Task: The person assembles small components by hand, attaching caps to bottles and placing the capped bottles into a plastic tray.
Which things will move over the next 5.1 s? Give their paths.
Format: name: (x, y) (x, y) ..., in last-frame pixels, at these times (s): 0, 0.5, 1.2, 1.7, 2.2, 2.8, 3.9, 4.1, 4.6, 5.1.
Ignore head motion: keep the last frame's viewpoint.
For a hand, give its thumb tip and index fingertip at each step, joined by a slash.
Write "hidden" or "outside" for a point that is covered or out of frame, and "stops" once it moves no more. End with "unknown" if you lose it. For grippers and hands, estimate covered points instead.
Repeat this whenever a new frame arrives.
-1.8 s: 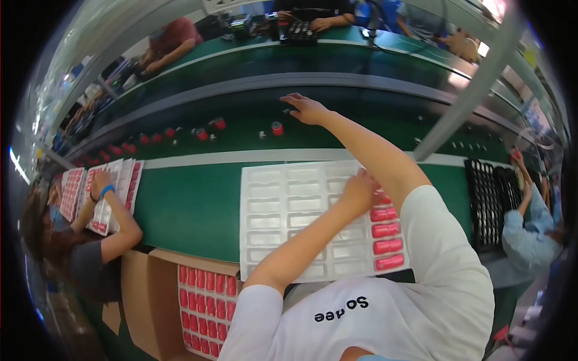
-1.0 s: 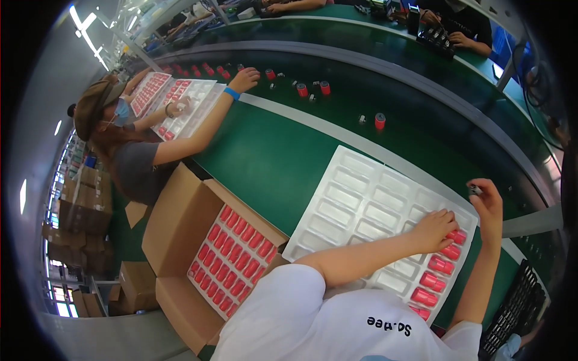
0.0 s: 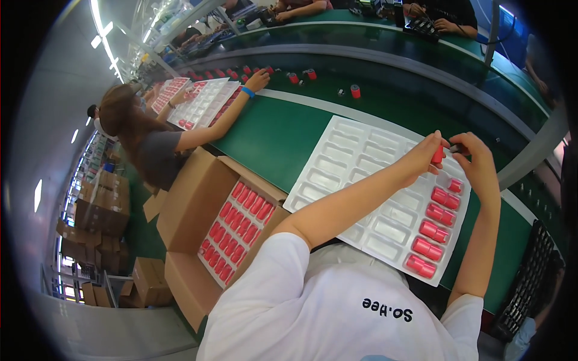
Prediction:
red cylindrical shell: (437, 155) (411, 165) (417, 152) (413, 165) (418, 157) (404, 159) (410, 168) (418, 167) (423, 146) (426, 128)
gray cap insert: (456, 148) (421, 149) (412, 139) (423, 148) (442, 135) (425, 149) (418, 154) (424, 153) (427, 134) (429, 119)
left hand: (440, 136)/(443, 143) (419, 145)/(424, 150) (400, 132)/(423, 137) (410, 137)/(427, 149) (419, 142)/(428, 149) (404, 137)/(420, 161) (408, 153)/(418, 167) (415, 147)/(426, 167) (430, 144)/(429, 140) (448, 196)/(455, 184)
right hand: (457, 154)/(455, 141) (416, 159)/(413, 140) (419, 159)/(423, 145) (419, 156)/(421, 143) (438, 144)/(441, 132) (426, 159)/(424, 147) (415, 164)/(415, 152) (425, 163)/(426, 150) (441, 122)/(443, 114) (438, 129)/(439, 128)

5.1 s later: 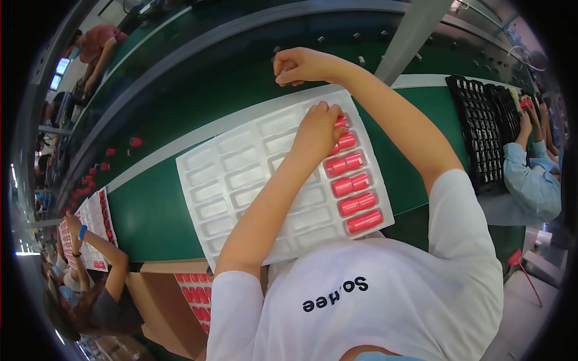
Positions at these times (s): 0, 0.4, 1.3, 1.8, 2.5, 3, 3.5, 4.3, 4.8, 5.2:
red cylindrical shell: (203, 119) (177, 111) stops
red cylindrical shell: (341, 123) (332, 120) (304, 126) (297, 120) (283, 122) (282, 127) (284, 131) (286, 138) (285, 128) (285, 130)
gray cap insert: (198, 115) (172, 109) stops
gray cap insert: (285, 74) (366, 81) (297, 110) (272, 106) (271, 116) (278, 124) (279, 127) (285, 129) (299, 120) (301, 120)
left hand: (339, 131)/(337, 115) (330, 119)/(327, 115) (310, 123)/(303, 115) (306, 113)/(301, 109) (305, 122)/(291, 110) (306, 128)/(295, 115) (306, 130)/(298, 118) (307, 136)/(299, 123) (309, 130)/(304, 113) (310, 132)/(305, 115)
right hand: (278, 81)/(278, 77) (343, 77)/(331, 69) (314, 116)/(302, 106) (308, 106)/(297, 97) (310, 115)/(301, 98) (315, 123)/(304, 106) (313, 123)/(306, 109) (311, 133)/(301, 119) (319, 124)/(313, 109) (317, 126)/(312, 111)

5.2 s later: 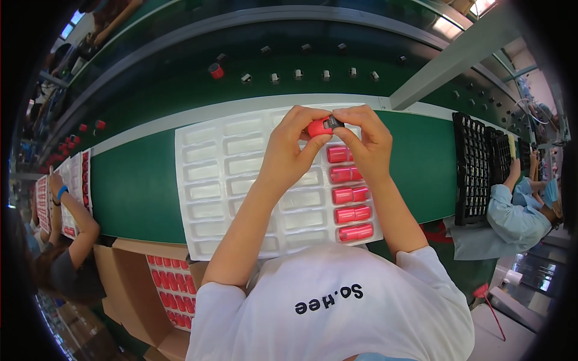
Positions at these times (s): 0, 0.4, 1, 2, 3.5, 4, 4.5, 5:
red cylindrical shell: (318, 128) (314, 131) (317, 130) (148, 109) stops
red cylindrical shell: (337, 154) (337, 154) (337, 154) (337, 154) (334, 158) (328, 161) (330, 169) (343, 85)
gray cap insert: (334, 122) (322, 118) (316, 118) (143, 106) stops
gray cap insert: (326, 75) (326, 75) (326, 75) (380, 111) (372, 160) (355, 164) (343, 169) (349, 79)
left hand: (328, 135)/(326, 118) (322, 129)/(318, 117) (321, 125)/(314, 115) (255, 97)/(252, 90) (317, 126)/(329, 149) (318, 138)/(325, 156) (314, 143)/(328, 161) (336, 107)/(330, 111)
right hand: (335, 131)/(335, 116) (332, 123)/(324, 111) (329, 125)/(321, 109) (374, 113)/(379, 113) (350, 154)/(344, 143) (342, 170)/(334, 160) (340, 170)/(328, 161) (344, 85)/(344, 71)

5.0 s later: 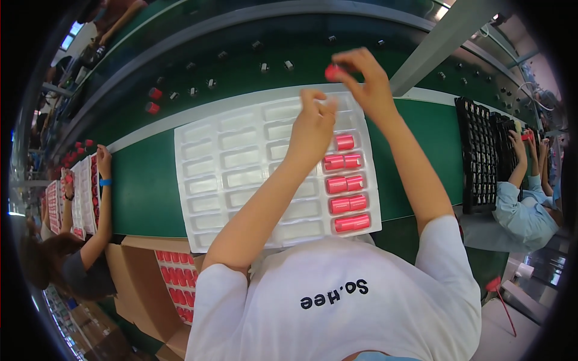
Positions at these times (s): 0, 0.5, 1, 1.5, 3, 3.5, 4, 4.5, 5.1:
red cylindrical shell: (332, 73) (310, 57) stops
red cylindrical shell: (344, 142) (342, 136) (295, 121) (279, 126) (280, 60) stops
red cylindrical shell: (333, 162) (333, 162) (333, 162) (333, 162) (298, 128) (284, 137) (279, 135) (323, 52) (265, 57)
red cylindrical shell: (353, 161) (353, 161) (353, 161) (353, 161) (353, 161) (353, 161) (353, 160) (352, 159) (331, 141)
gray cap insert: (338, 67) (310, 51) stops
gray cap insert: (289, 65) (272, 59) (288, 94) (286, 113) (279, 54) stops
gray cap insert: (332, 38) (332, 38) (332, 38) (332, 38) (301, 84) (272, 118) (273, 124) (323, 44) (263, 51)
gray cap insert: hidden hidden (392, 61) (392, 61) (392, 61) (392, 61) (392, 61) (392, 61) (348, 56)
left hand: (331, 96)/(326, 101) (343, 150)/(346, 134) (311, 132)/(293, 115) (302, 127)/(286, 116) (294, 125)/(304, 119) (269, 120)/(299, 128) (269, 125)/(300, 134) (352, 156)/(346, 138) (334, 155)/(330, 135)
right hand: (338, 75)/(337, 61) (273, 69)/(277, 57) (299, 105)/(304, 96) (299, 125)/(294, 114) (327, 95)/(335, 88) (305, 135)/(300, 121) (301, 145)/(298, 131) (331, 59)/(334, 49) (345, 65)/(344, 59)

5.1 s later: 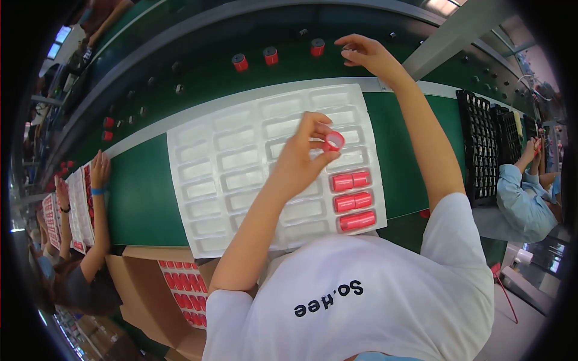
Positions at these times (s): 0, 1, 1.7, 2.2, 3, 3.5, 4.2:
red cylindrical shell: (333, 142) (291, 141) (290, 53) stops
red cylindrical shell: (361, 179) (361, 179) (325, 156) (290, 136) (286, 140) (314, 45) (252, 57)
red cylindrical shell: (342, 182) (342, 182) (342, 182) (342, 182) (342, 182) (348, 182) (324, 156)
gray cap insert: (349, 49) (290, 134) (290, 46) stops
gray cap insert: (303, 32) (303, 32) (303, 32) (261, 35) (286, 126) (313, 38) (249, 51)
gray cap insert: hidden (370, 58) (370, 58) (370, 58) (370, 58) (354, 70) (330, 90)
left hand: (336, 155)/(331, 133) (315, 139)/(300, 127) (357, 192)/(362, 178) (310, 146)/(301, 127) (303, 139)/(290, 122) (344, 181)/(347, 165) (330, 169)/(326, 149)
right hand: (343, 57)/(342, 51) (313, 137)/(309, 127) (304, 43)/(300, 28) (275, 38)/(269, 30) (305, 135)/(300, 123) (313, 45)/(318, 36) (333, 92)/(329, 81)

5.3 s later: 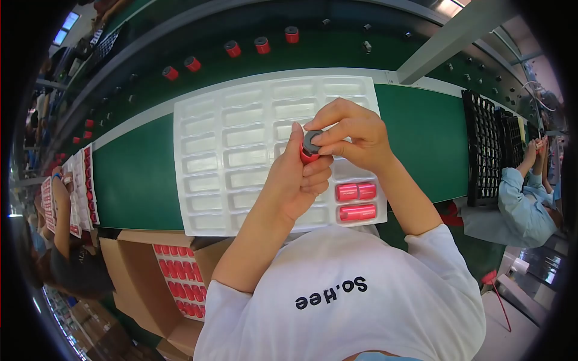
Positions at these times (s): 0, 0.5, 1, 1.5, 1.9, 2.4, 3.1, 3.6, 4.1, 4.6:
red cylindrical shell: (308, 155) (309, 152) (322, 41) (310, 37) stops
red cylindrical shell: (367, 190) (367, 190) (367, 190) (367, 190) (376, 188) (334, 122) (312, 121) (323, 51) (316, 39) (316, 39)
red cylindrical shell: (347, 191) (347, 191) (347, 191) (347, 191) (347, 191) (347, 191) (347, 191) (347, 191) (361, 195) (303, 117)
gray cap insert: (312, 142) (315, 149) (328, 32) (310, 30) stops
gray cap insert: (368, 46) (368, 46) (351, 42) (344, 41) (348, 60) (342, 94) (321, 105) (329, 44) (321, 40) (311, 35)
gray cap insert: (367, 27) (367, 27) (367, 27) (367, 27) (367, 27) (367, 27) (367, 27) (367, 27) (299, 21) (311, 66)
left hand: (294, 123)/(315, 149) (295, 129)/(316, 152) (352, 153)/(346, 145) (363, 203)/(368, 189) (367, 196)/(370, 182) (326, 128)/(322, 108) (326, 131)/(308, 117) (347, 148)/(336, 125) (355, 202)/(366, 185) (289, 114)/(305, 110)
right hand: (318, 152)/(317, 143) (323, 163)/(322, 151) (325, 51)/(328, 36) (338, 47)/(340, 38) (349, 58)/(348, 54) (347, 105)/(345, 91) (329, 116)/(330, 108) (328, 54)/(333, 47) (298, 27)/(298, 21) (329, 95)/(339, 83)

